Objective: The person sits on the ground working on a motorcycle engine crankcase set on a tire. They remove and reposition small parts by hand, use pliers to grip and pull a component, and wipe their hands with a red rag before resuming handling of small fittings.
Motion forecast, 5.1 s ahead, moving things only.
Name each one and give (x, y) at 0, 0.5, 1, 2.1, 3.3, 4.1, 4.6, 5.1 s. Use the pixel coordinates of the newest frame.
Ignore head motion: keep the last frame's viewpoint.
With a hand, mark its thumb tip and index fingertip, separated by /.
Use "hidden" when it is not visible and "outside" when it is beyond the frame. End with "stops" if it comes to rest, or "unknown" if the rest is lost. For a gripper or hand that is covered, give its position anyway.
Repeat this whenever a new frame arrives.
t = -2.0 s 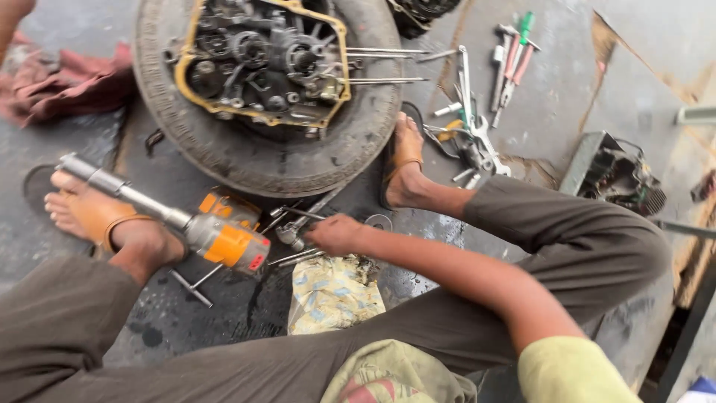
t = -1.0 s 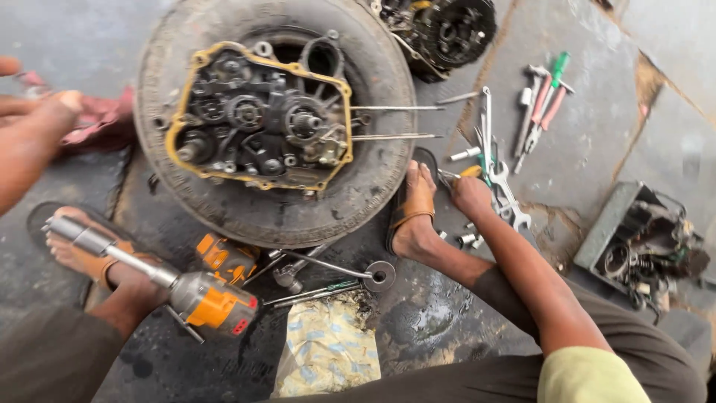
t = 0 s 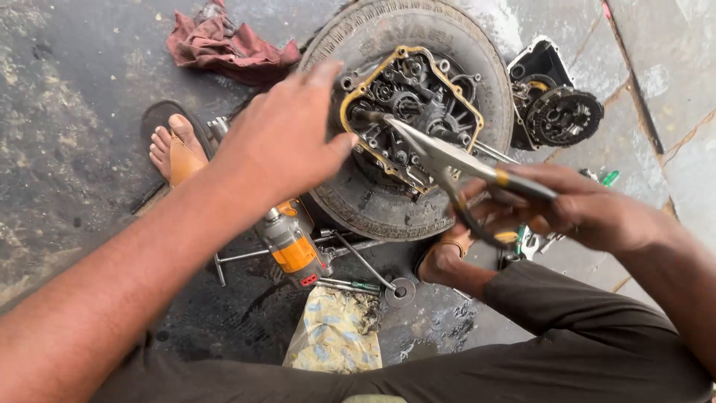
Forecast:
black-handled circlip pliers with yellow bands: (464, 170) (412, 46) outside outside outside outside outside outside
left hand: (351, 141)/(334, 69) (388, 56)/(399, 44) (358, 120)/(369, 39) (348, 146)/(362, 50) stops
right hand: (543, 223)/(476, 202) (456, 45)/outside (429, 133)/(487, 117) (378, 135)/(442, 64) (364, 116)/(399, 48) (360, 98)/(382, 20) (372, 112)/(377, 80) (366, 157)/(416, 128)

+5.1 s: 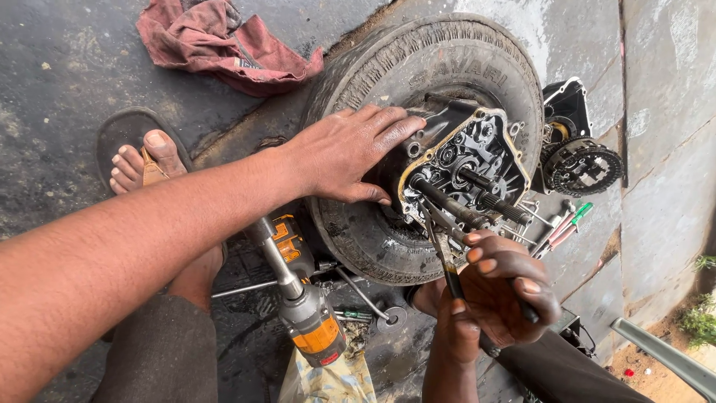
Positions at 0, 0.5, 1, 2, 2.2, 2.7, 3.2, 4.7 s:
black-handled circlip pliers with yellow bands: (451, 246) (468, 247) (468, 230) (485, 243) (482, 241) (482, 239) (484, 243) (469, 218)
left hand: (382, 206)/(420, 115) (380, 206)/(420, 116) (397, 159)/(421, 154) (407, 165)/(424, 162) (407, 164)/(424, 159) (408, 166)/(423, 160) (408, 166)/(423, 158) (411, 140)/(412, 132)
right hand: (462, 305)/(527, 285) (505, 302)/(591, 286) (491, 277)/(565, 266) (501, 287)/(564, 253) (497, 286)/(560, 253) (501, 284)/(565, 248) (495, 296)/(557, 237) (492, 244)/(545, 245)

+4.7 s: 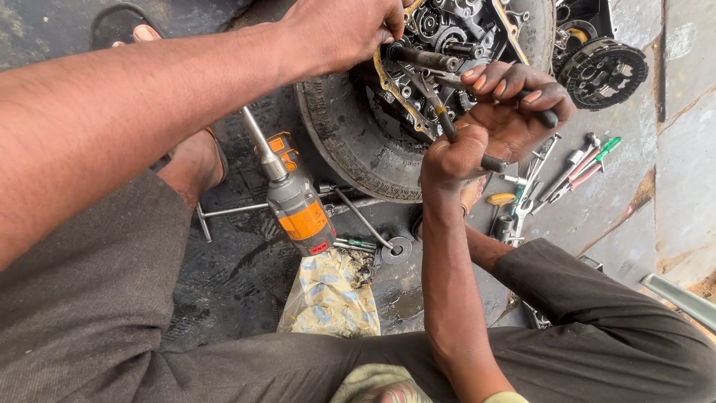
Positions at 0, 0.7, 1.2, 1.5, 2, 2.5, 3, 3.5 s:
black-handled circlip pliers with yellow bands: (445, 92) (443, 89) (443, 82) (450, 79) (450, 78) (462, 59) (464, 52) (454, 50)
left hand: (393, 38)/(395, 33) (407, 13)/(402, 21) (422, 6)/(416, 19) (357, 28)/(356, 40) (388, 21)/(387, 37) (379, 15)/(380, 37) (378, 22)/(377, 32) (379, 24)/(376, 29)
right hand: (475, 123)/(528, 106) (476, 115)/(528, 100) (481, 106)/(526, 94) (493, 121)/(539, 97) (490, 119)/(544, 92) (493, 80)/(567, 7) (498, 65)/outside (489, 82)/outside

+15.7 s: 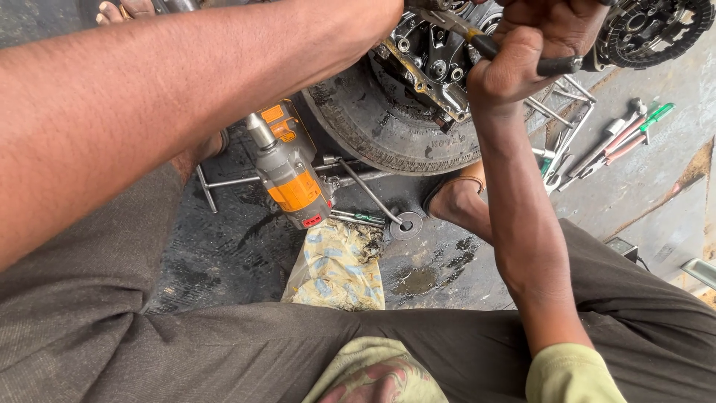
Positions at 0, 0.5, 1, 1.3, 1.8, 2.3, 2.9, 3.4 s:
black-handled circlip pliers with yellow bands: (470, 28) (464, 16) (465, 33) (466, 43) (467, 61) (456, 68) (405, 195) (386, 241)
right hand: (525, 27)/outside (530, 10)/(527, 13) unknown

